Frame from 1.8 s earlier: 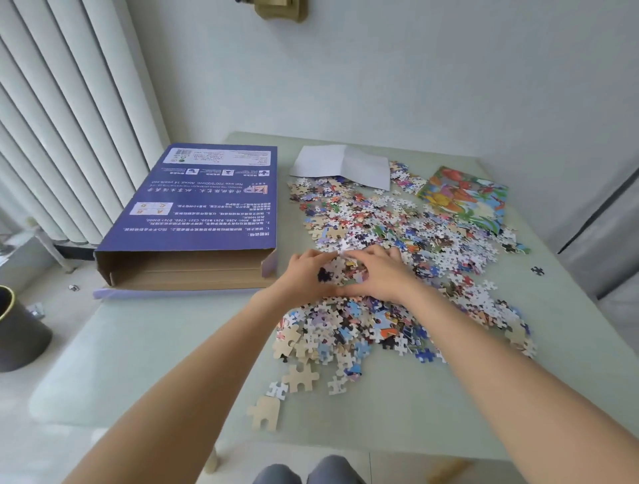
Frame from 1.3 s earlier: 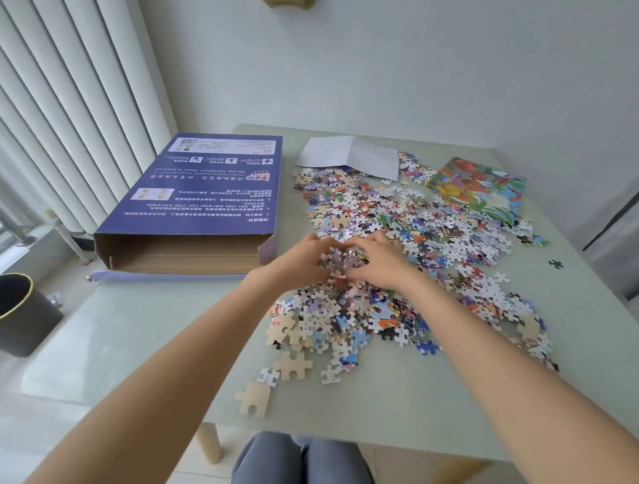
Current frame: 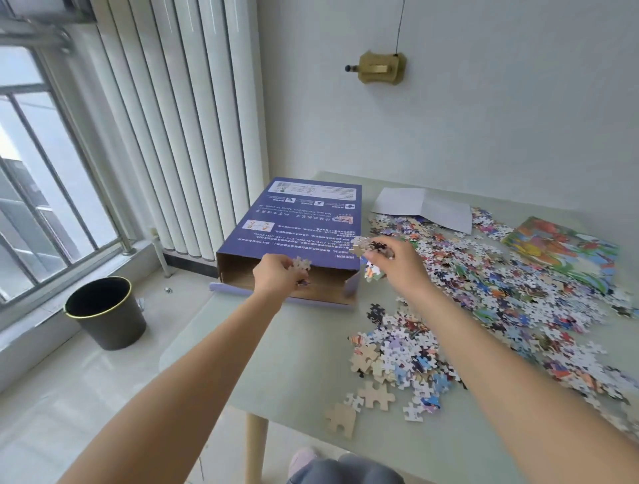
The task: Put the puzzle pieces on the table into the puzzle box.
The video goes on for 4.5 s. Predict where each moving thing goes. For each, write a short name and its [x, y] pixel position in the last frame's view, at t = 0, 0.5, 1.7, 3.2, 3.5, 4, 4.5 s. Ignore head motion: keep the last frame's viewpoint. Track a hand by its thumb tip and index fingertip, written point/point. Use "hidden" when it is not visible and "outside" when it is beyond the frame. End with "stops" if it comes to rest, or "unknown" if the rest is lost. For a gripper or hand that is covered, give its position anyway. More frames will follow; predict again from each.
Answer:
handful of puzzle pieces: [367, 250] [326, 254] [294, 283] [319, 275] [299, 271] [317, 273] [317, 273]
handful of puzzle pieces: hidden hidden hidden hidden hidden [388, 327] [401, 326]
left hand: [303, 274]/[301, 273] [285, 272]/[289, 269] [282, 308]/[264, 291] [290, 302]/[281, 289] [282, 292]/[282, 288] [375, 333]/[371, 297] [396, 342]/[388, 309]
right hand: [365, 249]/[365, 241] [322, 247]/[320, 239] [280, 314]/[293, 285] [284, 298]/[311, 274] [289, 279]/[301, 268] [377, 343]/[389, 294] [402, 342]/[402, 304]

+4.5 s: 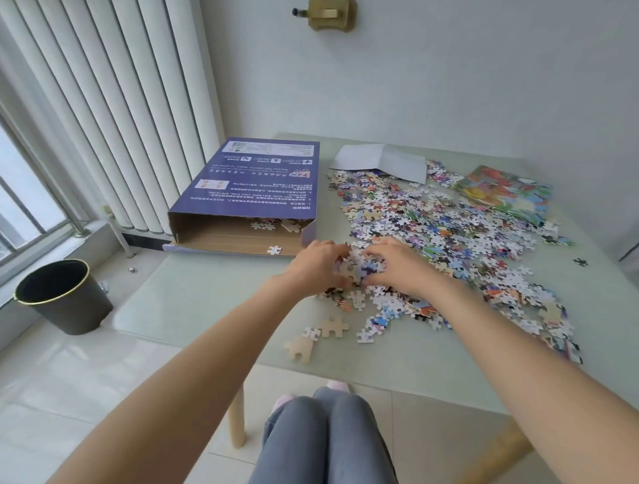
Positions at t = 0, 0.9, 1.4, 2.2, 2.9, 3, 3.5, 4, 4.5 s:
handful of puzzle pieces: [357, 266] [311, 219] [266, 218] [254, 232] [264, 229] stops
left hand: [352, 281]/[345, 253] [270, 227]/[269, 230] [242, 236]/[240, 227] [239, 242]/[250, 232] [243, 237]/[252, 226] [247, 245]/[259, 240] [250, 237]/[258, 230] [328, 294]/[329, 256] [348, 295]/[341, 256]
right hand: [358, 280]/[357, 247] [322, 221]/[329, 213] [267, 216]/[267, 208] [281, 242]/[275, 245] [290, 248]/[285, 256] [286, 252]/[288, 263] [275, 234]/[274, 236] [337, 301]/[343, 250] [347, 291]/[348, 269]

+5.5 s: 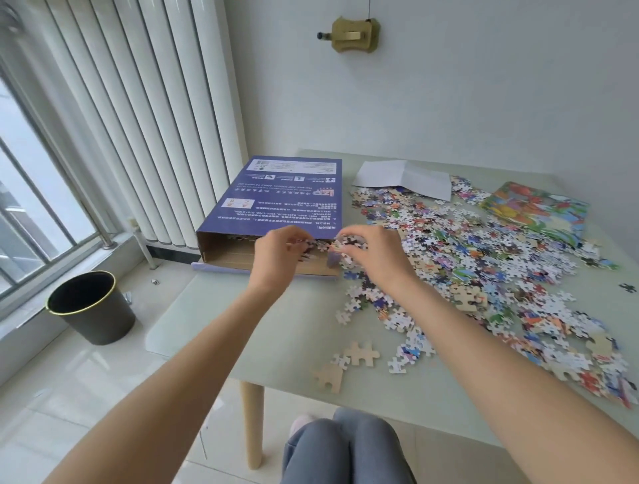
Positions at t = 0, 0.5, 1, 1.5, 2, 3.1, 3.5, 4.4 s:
handful of puzzle pieces: [327, 247] [282, 256] [283, 247] [287, 243] [287, 243] hidden hidden hidden
handful of puzzle pieces: hidden hidden hidden hidden [396, 295] [393, 260] [345, 247] [274, 259]
left hand: [300, 241]/[309, 237] [254, 249]/[262, 250] [266, 253]/[279, 247] [314, 255]/[329, 252] [399, 294]/[390, 281] [383, 274]/[384, 244] [313, 267]/[302, 248] [249, 271]/[263, 265]
right hand: [341, 246]/[336, 236] [289, 262]/[297, 260] [286, 256]/[293, 248] [373, 257]/[367, 245] [404, 308]/[413, 275] [413, 271]/[416, 255] [362, 252]/[364, 234] [296, 259]/[271, 252]

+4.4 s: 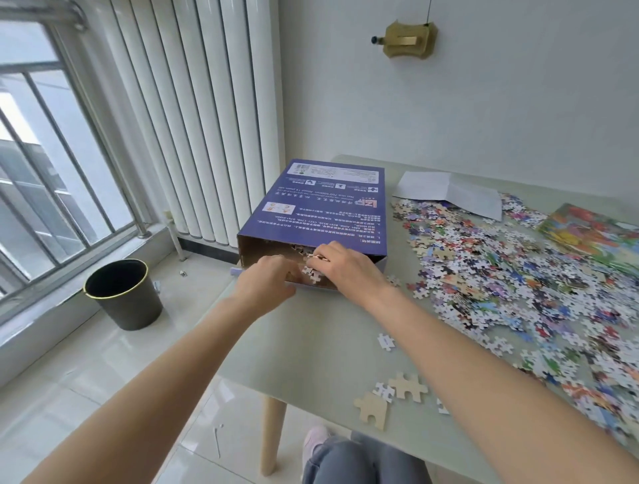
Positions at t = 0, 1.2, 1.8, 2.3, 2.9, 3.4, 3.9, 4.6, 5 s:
handful of puzzle pieces: [310, 267] [324, 249] [342, 260] [342, 260] hidden hidden hidden hidden hidden
handful of puzzle pieces: hidden hidden hidden [456, 281] [464, 272] [452, 299] [443, 287] [390, 264] [350, 267]
left hand: [289, 282]/[304, 276] [288, 253]/[294, 254] [308, 278]/[315, 276] [442, 292]/[443, 262] [462, 285]/[453, 260] [446, 319]/[435, 286] [434, 290]/[432, 276] [323, 275]/[340, 266] [326, 279]/[318, 258]
right hand: [337, 273]/[312, 263] [313, 253]/[334, 283] [372, 271]/[365, 276] [463, 283]/[481, 257] [455, 284]/[466, 259] [452, 312]/[450, 281] [445, 302]/[443, 292] [399, 264]/[402, 267] [367, 265]/[371, 266]

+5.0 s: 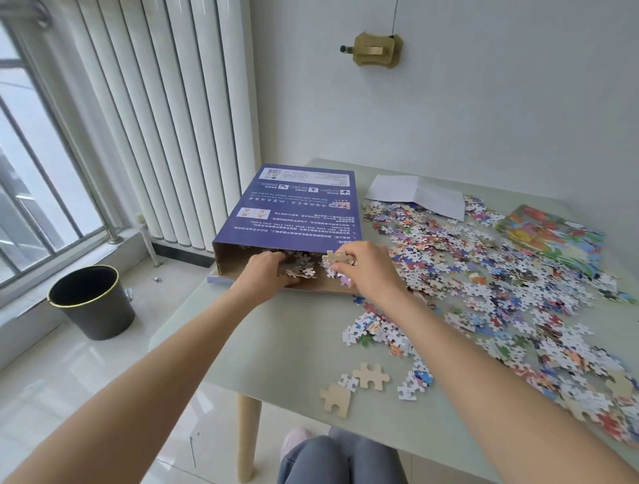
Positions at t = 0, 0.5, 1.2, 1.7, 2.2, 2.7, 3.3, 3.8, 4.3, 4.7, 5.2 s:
handful of puzzle pieces: [318, 264] [288, 272] [287, 262] [297, 257] [308, 259] hidden hidden hidden hidden hidden hidden
handful of puzzle pieces: hidden hidden hidden hidden [394, 305] [409, 314] [412, 300] [398, 268] [301, 265] [318, 273] [315, 260]
left hand: [296, 278]/[289, 258] [260, 262]/[272, 257] [262, 259]/[271, 256] [281, 260]/[282, 269] [376, 291]/[380, 270] [404, 336]/[406, 289] [401, 308]/[398, 288] [388, 274]/[385, 263] [279, 265]/[282, 263] [293, 271]/[306, 260] [342, 272]/[334, 258]
right hand: [333, 262]/[338, 264] [322, 275]/[298, 260] [303, 268]/[311, 273] [295, 277]/[307, 271] [385, 316]/[397, 283] [405, 338]/[404, 289] [402, 316]/[405, 291] [396, 276]/[389, 269] [307, 272]/[305, 257] [350, 260]/[353, 235] [373, 262]/[361, 237]

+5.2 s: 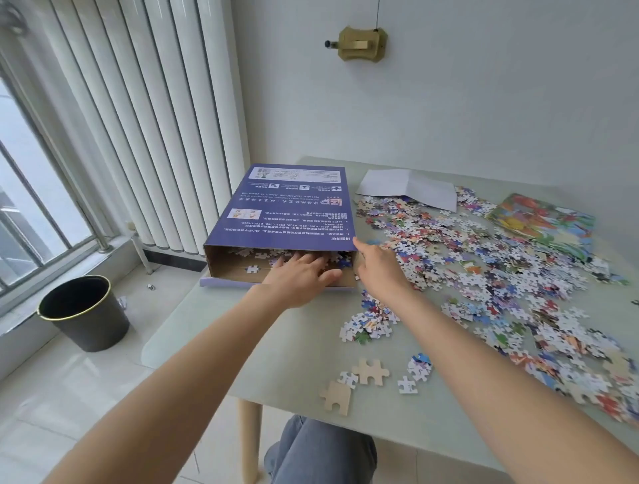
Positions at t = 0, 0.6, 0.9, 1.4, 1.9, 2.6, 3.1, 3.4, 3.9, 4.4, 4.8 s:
handful of puzzle pieces: [310, 258] [280, 259] [280, 261] [254, 254] hidden hidden hidden hidden hidden hidden hidden
handful of puzzle pieces: hidden hidden hidden hidden hidden [405, 309] [415, 298] [438, 325] [425, 307] [419, 287] [376, 260]
left hand: [337, 269]/[329, 256] [326, 274]/[330, 265] [310, 272]/[302, 266] [316, 280]/[317, 271] [341, 271]/[326, 248] [403, 321]/[404, 289] [417, 322]/[406, 264] [429, 339]/[417, 285] [426, 328]/[415, 279] [403, 292]/[402, 274] [351, 264]/[347, 253]
right hand: [369, 257]/[355, 233] [371, 260]/[356, 232] [369, 265]/[355, 233] [371, 266]/[356, 232] [370, 273]/[358, 234] [417, 306]/[406, 289] [404, 317]/[404, 274] [456, 378]/[447, 301] [421, 322]/[421, 274] [424, 292]/[425, 278] [393, 263]/[395, 253]

